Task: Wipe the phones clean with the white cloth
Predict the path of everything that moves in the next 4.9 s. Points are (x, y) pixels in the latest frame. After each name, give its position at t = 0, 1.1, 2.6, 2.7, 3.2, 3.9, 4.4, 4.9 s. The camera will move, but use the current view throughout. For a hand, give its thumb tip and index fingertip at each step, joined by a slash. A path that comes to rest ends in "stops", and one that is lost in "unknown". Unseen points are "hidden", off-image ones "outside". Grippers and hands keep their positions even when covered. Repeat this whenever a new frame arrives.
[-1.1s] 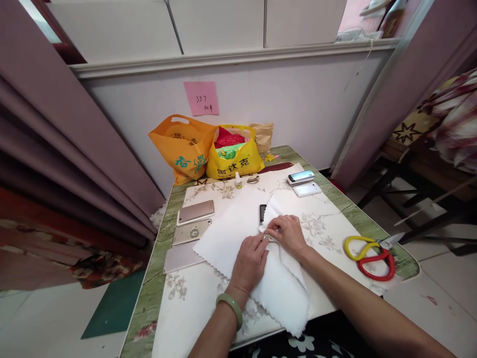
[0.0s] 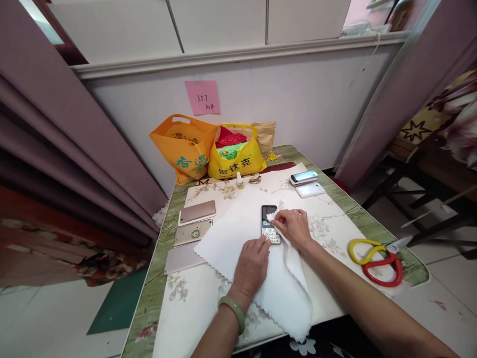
white cleaning cloth: (262, 261) (261, 260) (260, 257) (256, 252) (262, 261) stops
right hand: (272, 219)/(277, 223) (265, 218)/(272, 224) (272, 211)/(276, 217) (271, 204)/(274, 208) (270, 222)/(273, 225) (275, 224)/(278, 227) (273, 233)/(277, 236) (270, 231)/(274, 235)

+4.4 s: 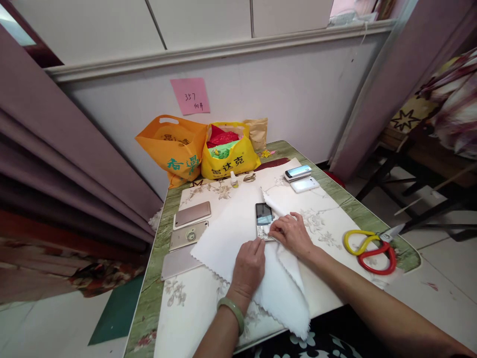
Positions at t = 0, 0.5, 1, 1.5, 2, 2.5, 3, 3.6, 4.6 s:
white cleaning cloth: (261, 259) (260, 258) (260, 257) (260, 257) (261, 257) (260, 257) (259, 258) (245, 248) (265, 254)
left hand: (261, 251)/(268, 241) (261, 251)/(268, 241) (261, 250)/(268, 242) (261, 249)/(266, 241) (261, 249)/(266, 242) (260, 249)/(266, 243) (261, 250)/(266, 243) (260, 251)/(267, 243) (265, 230)/(255, 221)
right hand: (269, 231)/(273, 234) (266, 229)/(270, 232) (262, 232)/(265, 235) (261, 232)/(264, 236) (257, 230)/(259, 234) (260, 227)/(262, 231) (264, 227)/(268, 232) (258, 202)/(259, 206) (290, 201)/(288, 204)

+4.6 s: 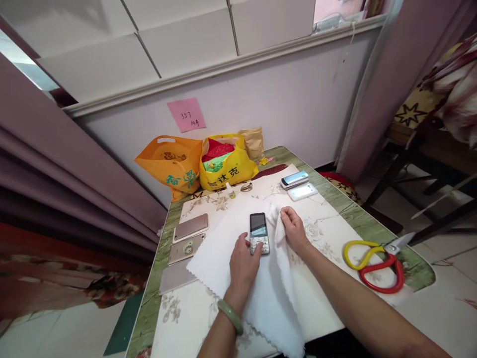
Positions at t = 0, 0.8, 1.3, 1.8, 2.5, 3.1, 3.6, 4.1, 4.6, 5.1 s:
silver keypad phone: (259, 233) (255, 233) (261, 233) (262, 235) (264, 235) (270, 235) (265, 240) (253, 234) (268, 245) (266, 246)
left hand: (258, 244)/(249, 235) (253, 233)/(255, 226) (254, 231)/(261, 227) (257, 232)/(264, 226) (260, 234)/(263, 226) (268, 246)/(269, 231) (260, 236)/(265, 230) (249, 233)/(255, 229) (266, 239)/(270, 231) (261, 237)/(274, 243)
right hand: (283, 213)/(281, 216) (281, 212)/(281, 214) (267, 221)/(267, 222) (268, 227)/(265, 220) (265, 236)/(260, 233) (280, 213)/(278, 217) (273, 220)/(272, 216) (262, 247)/(259, 244) (278, 214)/(275, 214) (273, 216)/(272, 220)

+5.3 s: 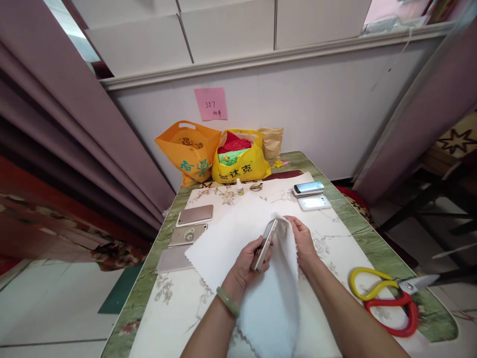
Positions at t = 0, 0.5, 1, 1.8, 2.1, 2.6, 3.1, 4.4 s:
left hand: (263, 237)/(273, 246) (263, 235)/(270, 244) (264, 236)/(267, 242) (262, 233)/(267, 240) (262, 233)/(266, 238) (265, 234)/(269, 236) (264, 236)/(268, 248) (264, 236)/(268, 240)
right hand: (285, 220)/(283, 222) (276, 228)/(276, 215) (275, 227)/(274, 218) (273, 230)/(273, 232) (270, 230)/(274, 238) (277, 225)/(277, 228) (276, 232)/(269, 219) (272, 236)/(268, 219)

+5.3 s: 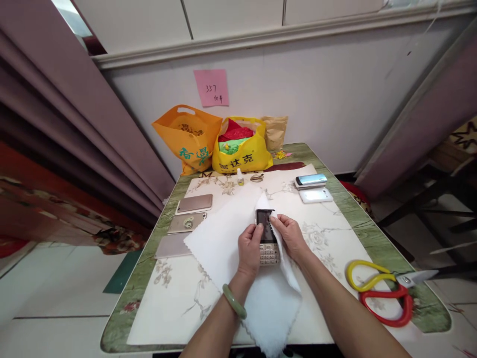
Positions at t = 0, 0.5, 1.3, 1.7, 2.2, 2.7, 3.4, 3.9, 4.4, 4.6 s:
silver keypad phone: (267, 238) (258, 212) (267, 217) (262, 249) (264, 242) (262, 233) (249, 226) (253, 227) (257, 237) (262, 239)
left hand: (262, 226)/(263, 235) (249, 205)/(252, 214) (264, 220)/(264, 227) (263, 240)/(261, 252) (269, 234)/(268, 242) (263, 225)/(266, 229) (247, 222)/(254, 224) (253, 222)/(257, 233) (256, 228)/(262, 236) (259, 231)/(264, 241)
right hand: (272, 219)/(273, 225) (270, 221)/(271, 228) (290, 208)/(280, 214) (273, 220)/(274, 228) (273, 218)/(274, 224) (282, 211)/(279, 223) (256, 245)/(253, 241) (258, 242)/(256, 238) (271, 220)/(273, 218) (274, 218)/(274, 226)

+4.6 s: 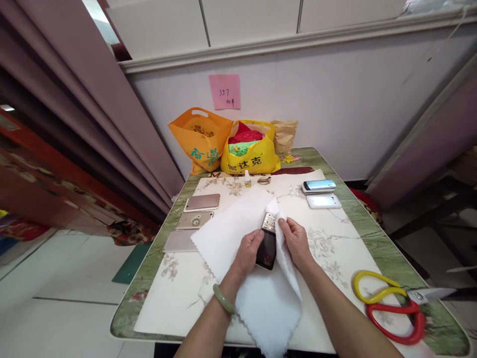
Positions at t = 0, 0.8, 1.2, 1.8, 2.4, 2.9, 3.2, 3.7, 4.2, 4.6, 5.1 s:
silver keypad phone: (268, 241) (260, 228) (272, 242) (271, 240) (258, 224) (259, 227) (263, 235) (263, 241) (253, 231) (260, 232) (269, 247)
left hand: (265, 232)/(269, 243) (254, 224)/(261, 230) (270, 234)/(273, 244) (266, 230)/(271, 241) (263, 232)/(263, 232) (263, 234)/(260, 239) (265, 241)/(260, 246) (257, 229)/(264, 240) (243, 224)/(258, 223) (269, 241)/(265, 228) (276, 259)/(277, 246)
right hand: (281, 221)/(280, 228) (265, 236)/(273, 242) (284, 219)/(286, 227) (281, 220)/(280, 227) (276, 224)/(275, 231) (285, 221)/(282, 233) (291, 216)/(283, 222) (294, 216)/(280, 219) (268, 235)/(265, 227) (268, 235)/(269, 236) (282, 221)/(282, 224)

